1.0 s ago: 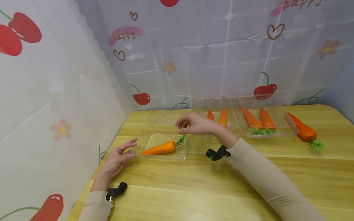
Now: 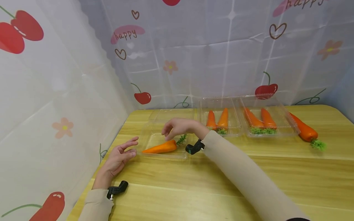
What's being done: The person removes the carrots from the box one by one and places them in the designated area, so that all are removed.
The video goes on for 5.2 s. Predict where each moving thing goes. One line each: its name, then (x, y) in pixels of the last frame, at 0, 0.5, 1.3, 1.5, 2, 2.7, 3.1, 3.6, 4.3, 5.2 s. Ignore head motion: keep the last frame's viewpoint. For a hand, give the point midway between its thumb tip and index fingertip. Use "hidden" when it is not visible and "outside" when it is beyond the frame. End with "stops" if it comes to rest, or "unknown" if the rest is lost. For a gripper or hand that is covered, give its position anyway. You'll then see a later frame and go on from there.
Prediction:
orange toy carrot: (165, 147) (164, 148) (163, 145) (163, 145) (161, 142) (163, 135) (164, 136) (172, 132) (188, 131) (213, 128)
right hand: (166, 138) (165, 143) (165, 146) (165, 146) (164, 143) (163, 137) (164, 137) (171, 132) (188, 132) (212, 129)

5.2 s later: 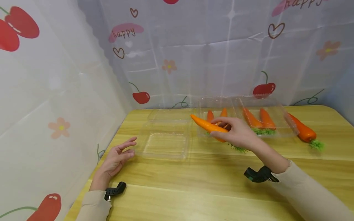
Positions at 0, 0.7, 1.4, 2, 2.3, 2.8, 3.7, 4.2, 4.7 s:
orange toy carrot: (213, 128) (239, 129) (265, 125) (283, 119) (295, 117) (316, 117) (319, 125) (316, 125) (312, 125)
right hand: (212, 129) (237, 128) (263, 125) (282, 119) (293, 115) (320, 115) (328, 126) (325, 127) (327, 124)

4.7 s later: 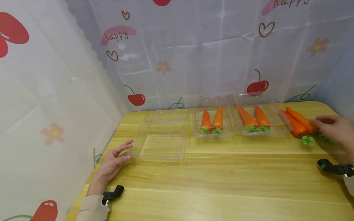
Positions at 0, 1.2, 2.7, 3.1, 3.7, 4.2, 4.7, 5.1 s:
open clear plastic clamshell box: (163, 136) (163, 136) (163, 136) (163, 136) (163, 136) (160, 136) (153, 137) (148, 136)
left hand: (133, 152) (133, 152) (133, 151) (133, 151) (132, 151) (130, 152) (123, 155) (119, 154)
right hand: (319, 119) (280, 102) (212, 127) (199, 138) (187, 145) (183, 146) (176, 146) (170, 143)

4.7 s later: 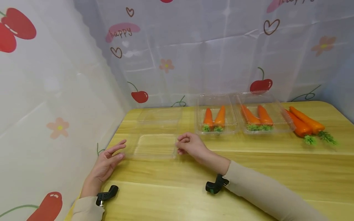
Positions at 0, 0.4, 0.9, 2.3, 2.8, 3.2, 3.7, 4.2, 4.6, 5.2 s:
open clear plastic clamshell box: (155, 134) (150, 133) (143, 133) (135, 133) stops
left hand: (126, 151) (121, 150) (113, 149) (104, 147) (103, 148) (101, 147) (92, 145) (100, 143) (116, 139) (146, 137)
right hand: (178, 143) (172, 140) (162, 140) (150, 141) (148, 142) (148, 142) (152, 144) (169, 151) (180, 154) (194, 154)

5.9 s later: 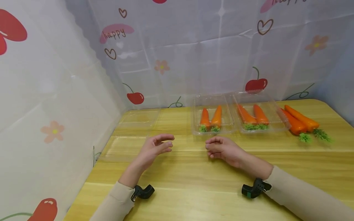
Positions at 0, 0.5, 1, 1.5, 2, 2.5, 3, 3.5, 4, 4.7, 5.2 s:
clear plastic box with two carrots: (212, 115) (212, 115) (212, 115) (212, 115) (209, 118) (207, 123) (205, 128) (205, 130) (204, 133) stops
left hand: (174, 141) (184, 138) (192, 130) (193, 129) (192, 131) (189, 134) (186, 135) (182, 135) (176, 138) (174, 142) (175, 143)
right hand: (207, 146) (212, 139) (211, 135) (209, 134) (208, 138) (211, 144) (218, 148) (227, 148) (231, 148) (233, 145) (229, 141)

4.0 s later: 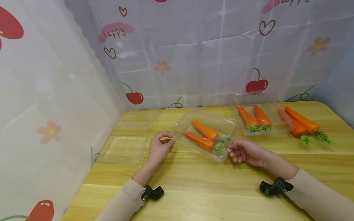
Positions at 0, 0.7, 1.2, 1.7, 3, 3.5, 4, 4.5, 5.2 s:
left hand: (176, 139) (173, 143) (175, 145) (174, 146) (175, 146) (175, 149) stops
right hand: (232, 150) (234, 147) (230, 142) (229, 139) (231, 153) (231, 153) (232, 154) (232, 152) (232, 151)

